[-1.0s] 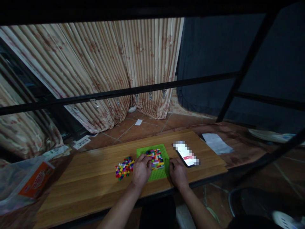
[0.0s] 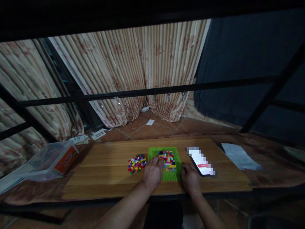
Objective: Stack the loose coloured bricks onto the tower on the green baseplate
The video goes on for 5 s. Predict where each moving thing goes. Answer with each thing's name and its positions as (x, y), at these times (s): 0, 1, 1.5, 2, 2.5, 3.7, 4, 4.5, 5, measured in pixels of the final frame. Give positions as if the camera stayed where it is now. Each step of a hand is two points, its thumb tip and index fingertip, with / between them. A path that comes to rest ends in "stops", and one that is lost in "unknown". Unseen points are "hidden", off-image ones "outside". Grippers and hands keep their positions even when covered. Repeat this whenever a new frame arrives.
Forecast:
small black brick: hidden hidden (133, 169) (159, 162) (165, 159) (164, 158) (164, 159) (158, 157) (160, 156)
left hand: (161, 165)/(163, 163) (128, 174)/(132, 170) (131, 171)/(135, 167) (157, 164)/(160, 159) (164, 159)/(167, 161) (163, 163)/(165, 163) (161, 163)/(165, 161) (157, 161)/(158, 155) (162, 156)/(159, 152)

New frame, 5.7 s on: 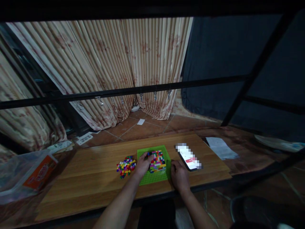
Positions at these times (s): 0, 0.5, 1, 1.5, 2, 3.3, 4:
left hand: (154, 155)/(153, 153) (152, 151)/(154, 156) (153, 153)/(154, 156) (150, 150)/(153, 157) (147, 150)/(149, 153) (111, 160)/(110, 157) (111, 160)/(109, 157)
right hand: (174, 165)/(170, 165) (174, 165)/(170, 165) (174, 165)/(170, 165) (174, 165)/(171, 165) (173, 165)/(171, 165) (133, 169)/(129, 168) (136, 170)/(131, 171)

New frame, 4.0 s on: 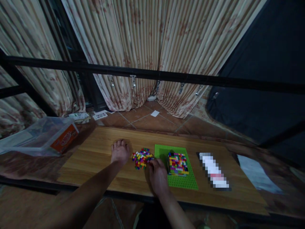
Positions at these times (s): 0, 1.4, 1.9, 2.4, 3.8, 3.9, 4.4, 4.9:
small red brick: (149, 163) (176, 163) (178, 164) (178, 162) hidden hidden hidden hidden
small plastic brick: hidden hidden hidden hidden hidden hidden (150, 165) (180, 164)
right hand: (152, 165)/(147, 165) (180, 166)/(175, 160) (180, 165)/(177, 160) (180, 162)/(179, 158) (159, 172)/(154, 169) (155, 169)/(150, 166) (154, 167)/(148, 167) (183, 167)/(179, 164)

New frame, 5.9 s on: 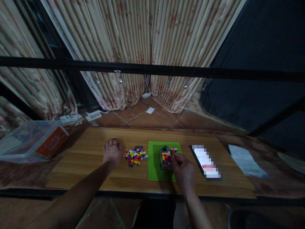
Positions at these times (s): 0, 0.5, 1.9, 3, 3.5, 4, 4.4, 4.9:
small plastic brick: hidden hidden (146, 157) (175, 161) (173, 157) stops
right hand: (174, 157)/(173, 155) (174, 157)/(174, 153) (149, 159)/(145, 158) (178, 162)/(173, 160) (176, 160)/(170, 156) (175, 158)/(173, 155) (176, 156)/(175, 155) (175, 156)/(175, 154)

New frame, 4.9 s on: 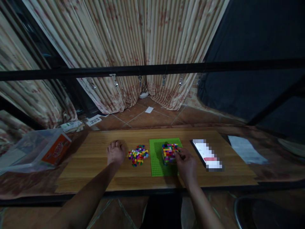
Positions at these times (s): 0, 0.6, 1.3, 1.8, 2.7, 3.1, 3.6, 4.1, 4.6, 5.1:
small pale blue brick: (147, 155) (146, 155) (145, 155) (158, 164) (176, 153) (179, 153) (178, 151) stops
right hand: (176, 151)/(176, 149) (150, 162)/(144, 158) (148, 159)/(144, 153) (159, 167)/(154, 162) (177, 154)/(175, 153) (180, 154)/(178, 152) (179, 153)/(177, 151) (179, 154)/(177, 151) (179, 154)/(177, 150) (179, 153)/(177, 148)

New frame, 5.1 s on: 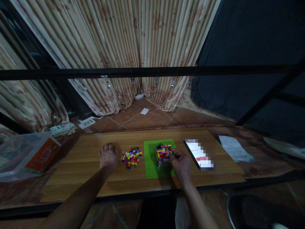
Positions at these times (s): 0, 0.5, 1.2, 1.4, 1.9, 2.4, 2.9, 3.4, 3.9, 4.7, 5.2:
right hand: (172, 154)/(171, 150) (175, 157)/(174, 152) (160, 163)/(163, 150) (157, 159)/(162, 147) (150, 161)/(156, 147) stops

